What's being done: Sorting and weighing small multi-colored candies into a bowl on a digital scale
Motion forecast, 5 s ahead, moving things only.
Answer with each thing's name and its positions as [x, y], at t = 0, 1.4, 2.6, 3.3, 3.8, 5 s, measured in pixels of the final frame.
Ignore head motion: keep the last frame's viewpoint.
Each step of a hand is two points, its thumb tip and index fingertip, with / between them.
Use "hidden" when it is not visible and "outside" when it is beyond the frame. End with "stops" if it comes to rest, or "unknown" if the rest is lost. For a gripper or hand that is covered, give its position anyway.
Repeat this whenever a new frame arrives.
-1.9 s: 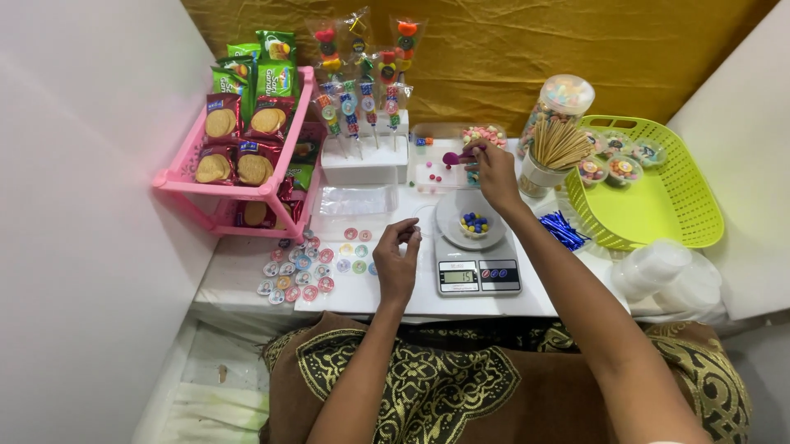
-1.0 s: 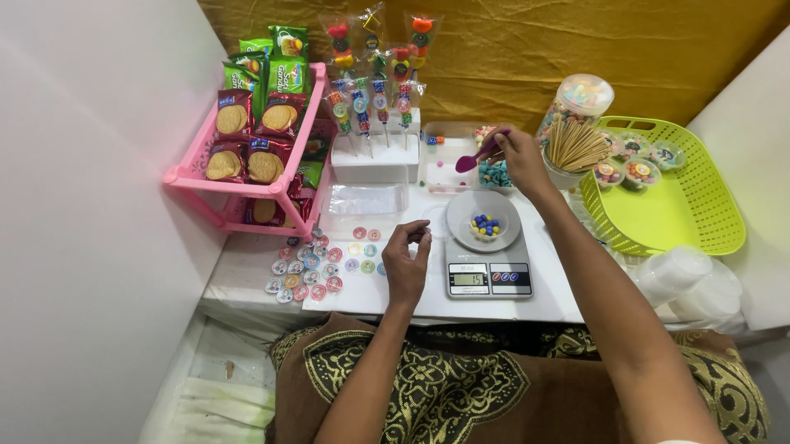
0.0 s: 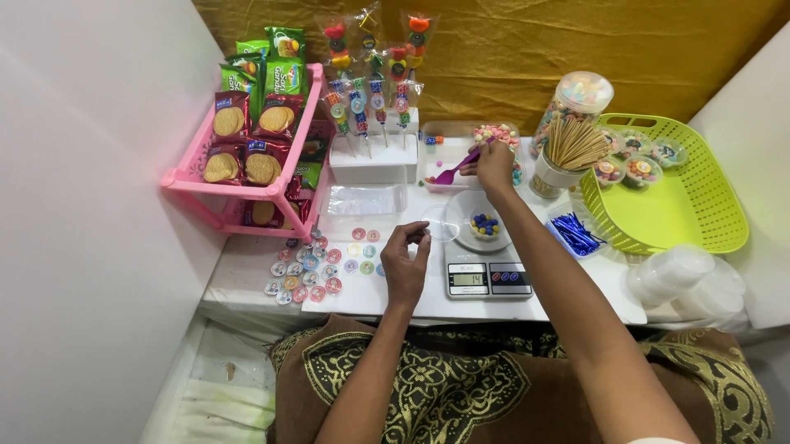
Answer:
purple plastic spoon: [458, 169] [530, 196] [460, 154] [460, 170] [482, 166] [453, 187]
right hand: [484, 143]/[469, 153] [574, 177]/[554, 183] [487, 143]/[470, 144] [497, 153]/[480, 159] [531, 154]/[514, 158] [477, 184]/[462, 185]

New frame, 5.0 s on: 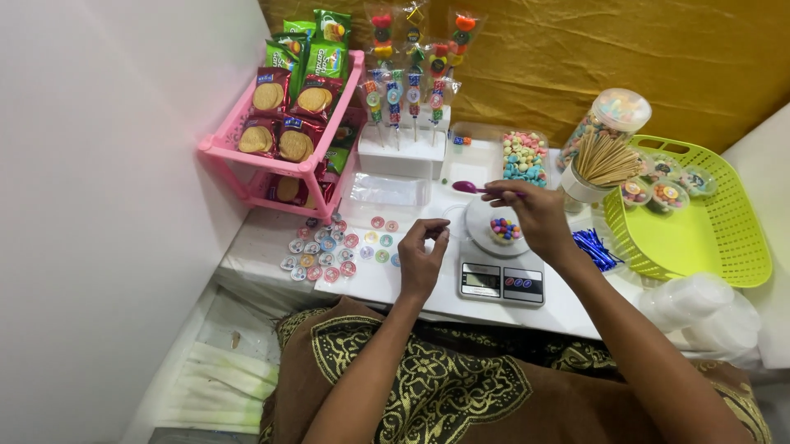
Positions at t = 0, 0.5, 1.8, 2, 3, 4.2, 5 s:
purple plastic spoon: [481, 189] [445, 182] [485, 163] [490, 167] [586, 214] [550, 216] [554, 206]
right hand: [506, 188]/[490, 188] [454, 192]/[449, 189] [444, 175]/[446, 183] [452, 180]/[452, 186] [509, 217]/[508, 210] [586, 191]/[564, 206] [590, 182]/[563, 200]

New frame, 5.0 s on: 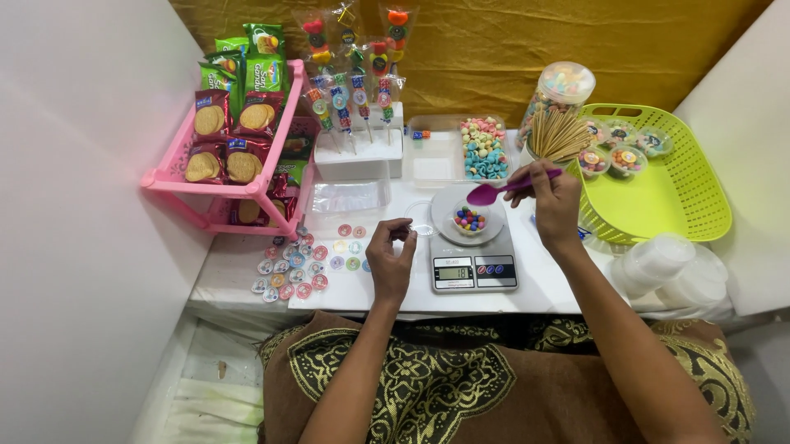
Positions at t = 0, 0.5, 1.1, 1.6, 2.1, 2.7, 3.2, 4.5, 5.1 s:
purple plastic spoon: [505, 189] [458, 176] stops
small clear lidded candy cup: [468, 221] [468, 221] [468, 221] [470, 222] [469, 219] [471, 220] [465, 252] stops
left hand: [415, 231]/[411, 222] [398, 229]/[395, 215] [423, 245]/[425, 233] [438, 254]/[443, 252] [429, 250]/[431, 243] [441, 250]/[437, 218] [457, 257]/[456, 241] [458, 266]/[461, 237] [462, 266]/[464, 238]
right hand: [535, 160]/[513, 181] [473, 165]/[476, 147] [499, 205]/[500, 197] [469, 235]/[487, 191] [466, 241]/[481, 191] [466, 238]/[479, 190] [451, 284]/[462, 211] [462, 263]/[458, 232] [463, 264]/[460, 239]

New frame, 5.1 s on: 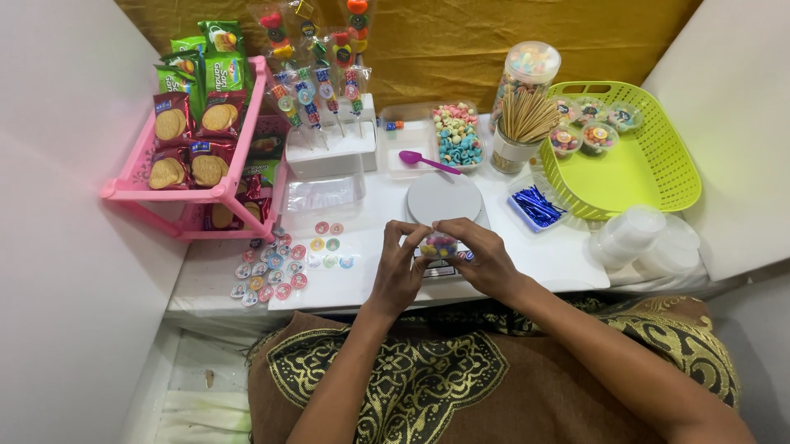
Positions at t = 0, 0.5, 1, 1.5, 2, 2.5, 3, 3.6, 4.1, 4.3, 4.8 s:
small clear lidded candy cup: [437, 244] [436, 226] [446, 206] [439, 206] stops
left hand: [436, 256]/[436, 228] [427, 241]/[424, 223] [433, 237]/[430, 210] [437, 241]/[436, 208] [436, 242]/[437, 209] [436, 243]/[437, 210] [394, 238]/[410, 233] [332, 264]/[344, 246] [331, 270]/[349, 254] stops
right hand: [439, 255]/[433, 229] [448, 239]/[434, 212] [464, 215]/[443, 198] [466, 200]/[455, 186] [540, 209]/[533, 206] [530, 212]/[528, 209] [541, 198]/[537, 200] [452, 233]/[458, 235] [402, 312]/[387, 275] stops

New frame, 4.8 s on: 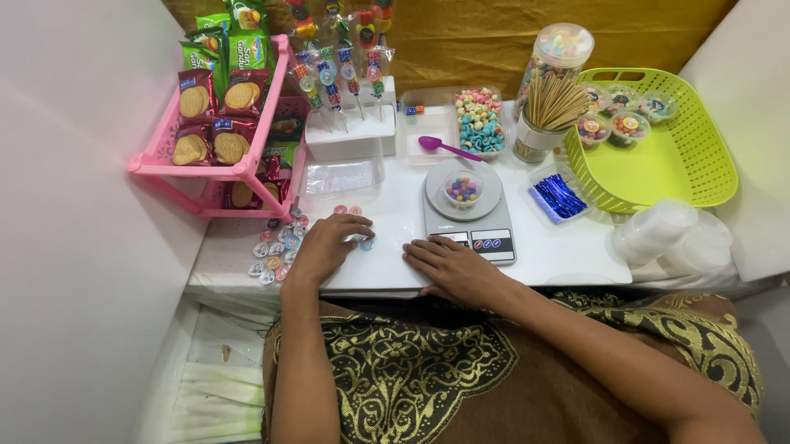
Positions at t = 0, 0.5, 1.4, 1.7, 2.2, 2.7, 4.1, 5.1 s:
left hand: [354, 247]/[372, 234] [341, 234]/[363, 221] [367, 221]/[356, 203] [368, 217]/[358, 205] [366, 214]/[360, 205] [364, 215]/[363, 204] [327, 240]/[338, 213] [299, 242]/[313, 228]

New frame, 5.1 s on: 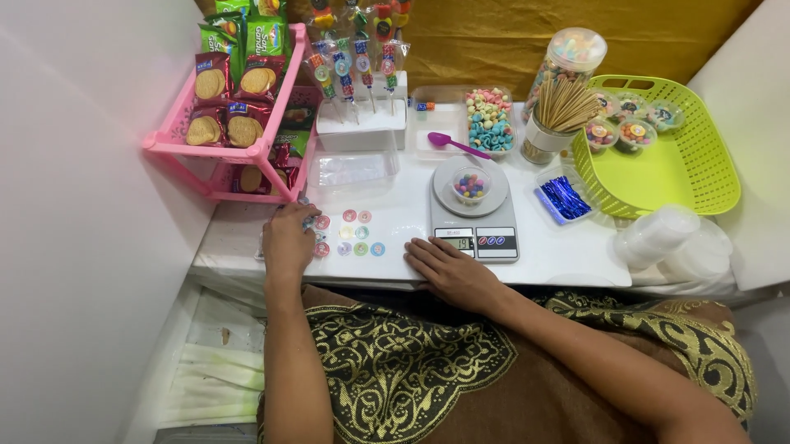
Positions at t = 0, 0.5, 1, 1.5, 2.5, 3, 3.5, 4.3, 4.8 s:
clear sheet of round stickers: [358, 232] [358, 232] [369, 267] [411, 293] [452, 197] [446, 207] [444, 221] [445, 214] [442, 212]
left hand: [305, 233]/[319, 219] [333, 226]/[342, 213] [351, 229]/[361, 223] [396, 234]/[394, 231] [391, 202]/[363, 175] [452, 229]/[442, 206] [448, 228]/[442, 212] [443, 227]/[441, 216] [449, 230]/[443, 218]
right hand: [418, 283]/[406, 253] [420, 279]/[409, 257] [420, 286]/[417, 278] [442, 236]/[437, 242] [473, 204]/[466, 201] [451, 219]/[447, 218] [449, 222]/[449, 223] stops

